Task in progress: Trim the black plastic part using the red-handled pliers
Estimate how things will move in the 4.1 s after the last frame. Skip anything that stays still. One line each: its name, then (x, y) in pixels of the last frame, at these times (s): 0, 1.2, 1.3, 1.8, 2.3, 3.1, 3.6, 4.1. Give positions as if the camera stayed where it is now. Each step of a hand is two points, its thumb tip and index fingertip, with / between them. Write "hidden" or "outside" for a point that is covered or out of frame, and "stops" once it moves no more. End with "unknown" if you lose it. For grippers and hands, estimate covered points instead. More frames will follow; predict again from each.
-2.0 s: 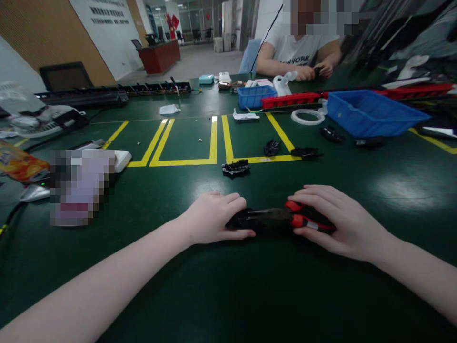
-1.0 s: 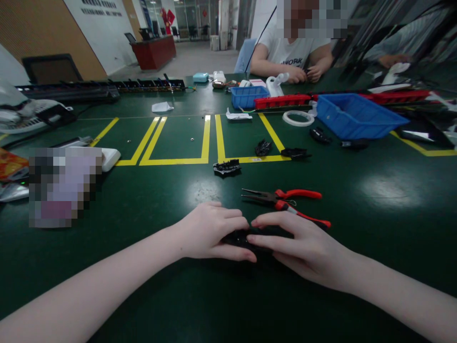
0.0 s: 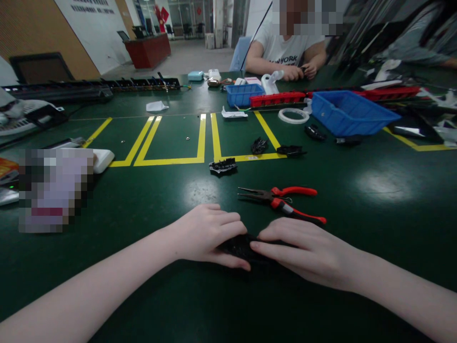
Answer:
red-handled needle-nose pliers: (273, 198) (273, 198) (273, 198) (273, 198) (273, 198) (282, 204) (282, 212) (280, 213)
black plastic part: (241, 248) (241, 244) (241, 244) (239, 242) (236, 223) (234, 214) stops
left hand: (248, 268)/(241, 237) (254, 264)/(245, 236) (254, 264)/(246, 235) (253, 260)/(240, 234) (249, 236)/(230, 223) (243, 224)/(231, 212) stops
right hand: (273, 251)/(251, 247) (262, 244)/(253, 248) (262, 244)/(253, 247) (253, 248)/(247, 250) (275, 213)/(274, 184) (288, 216)/(286, 192) (289, 225)/(282, 197) (287, 226)/(280, 199)

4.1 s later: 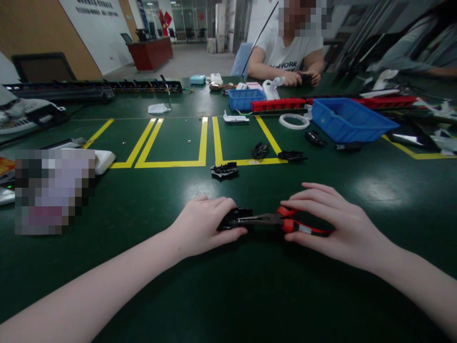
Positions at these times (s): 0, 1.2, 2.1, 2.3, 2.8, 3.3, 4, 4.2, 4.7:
left hand: (244, 230)/(234, 215) (247, 237)/(232, 217) stops
right hand: (289, 232)/(282, 205) (288, 234)/(280, 214) (288, 237)/(281, 213) (286, 237)/(280, 214) (286, 235)/(281, 212) (285, 237)/(279, 214) (290, 236)/(282, 216) (291, 236)/(282, 216) (283, 239)/(276, 217)

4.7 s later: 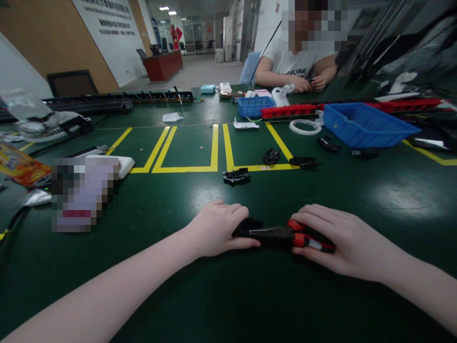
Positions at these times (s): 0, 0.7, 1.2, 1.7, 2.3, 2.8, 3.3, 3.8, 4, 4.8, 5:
right hand: (297, 246)/(289, 224) (297, 244)/(289, 222) (298, 244)/(289, 219) (298, 244)/(290, 220) (300, 243)/(292, 220) (297, 243)/(290, 221) (301, 242)/(294, 221) (295, 245)/(289, 223) (298, 245)/(291, 223) (302, 240)/(293, 213) (300, 242)/(291, 214)

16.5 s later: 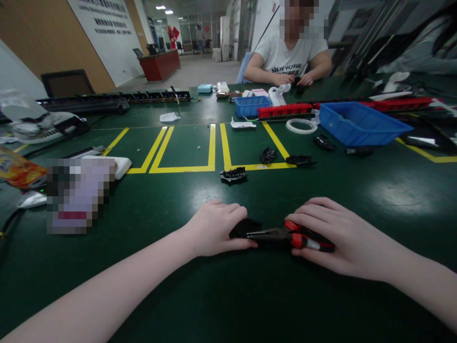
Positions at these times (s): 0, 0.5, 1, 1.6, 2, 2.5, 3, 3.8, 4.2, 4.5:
red-handled needle-nose pliers: (290, 234) (290, 234) (292, 231) (293, 229) (295, 226) (290, 231) stops
right hand: (297, 247)/(286, 225) (297, 247)/(285, 225) (300, 243)/(288, 222) (301, 240)/(290, 216) (303, 236)/(292, 212) (296, 244)/(285, 220) (296, 244)/(283, 219) (300, 237)/(286, 219) (300, 240)/(286, 217) (300, 242)/(287, 218)

